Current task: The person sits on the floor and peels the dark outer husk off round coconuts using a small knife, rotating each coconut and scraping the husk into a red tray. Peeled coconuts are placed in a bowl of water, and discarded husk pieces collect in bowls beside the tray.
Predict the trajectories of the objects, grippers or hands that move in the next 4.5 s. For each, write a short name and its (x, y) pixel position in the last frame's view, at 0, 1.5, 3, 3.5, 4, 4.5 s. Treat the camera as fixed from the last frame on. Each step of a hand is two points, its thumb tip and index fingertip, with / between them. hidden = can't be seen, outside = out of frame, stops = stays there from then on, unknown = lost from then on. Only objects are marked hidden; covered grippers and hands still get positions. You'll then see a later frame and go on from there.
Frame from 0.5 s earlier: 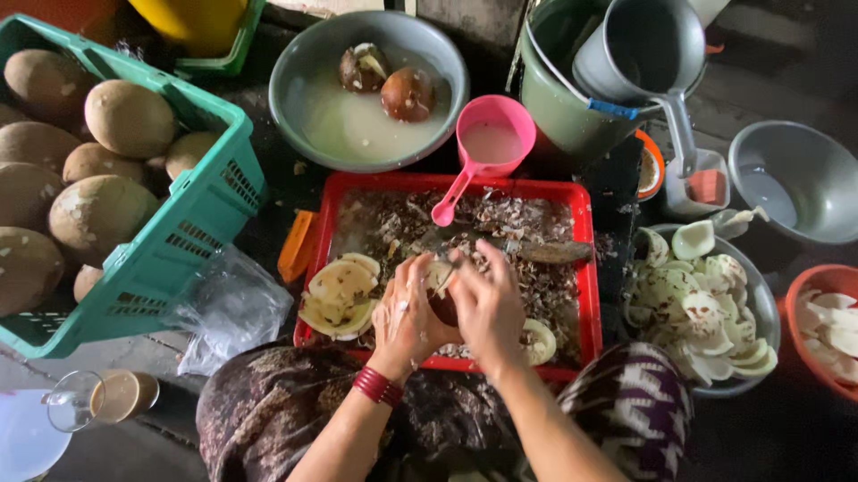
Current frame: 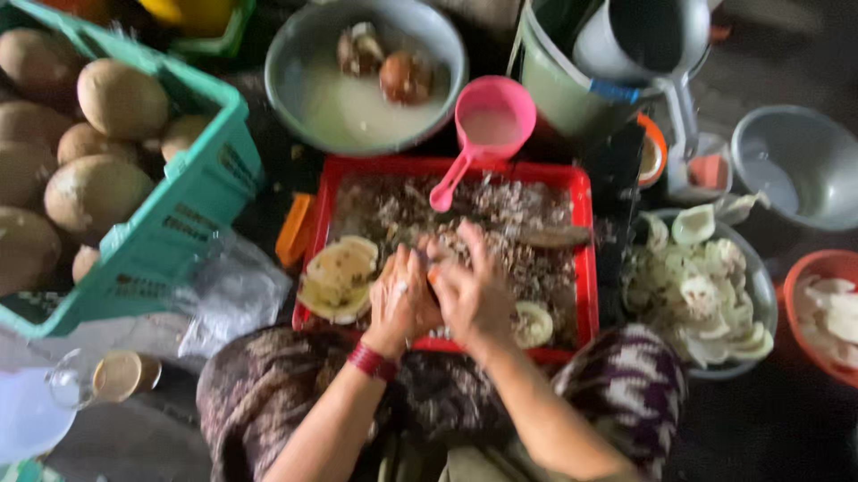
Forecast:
partly peeled coconut: (426, 287) (438, 258) (425, 253) (428, 256) (430, 252) (436, 258)
left hand: (459, 303)/(430, 236) (453, 289)/(433, 225) (446, 270)/(432, 217) (433, 297)/(398, 220) (448, 296)/(411, 218) (446, 286)/(428, 220)
right hand: (452, 259)/(456, 256) (457, 234)/(453, 230) (438, 239)/(440, 234) (473, 237)/(466, 234) (468, 235)/(458, 234) (458, 238)/(445, 251)

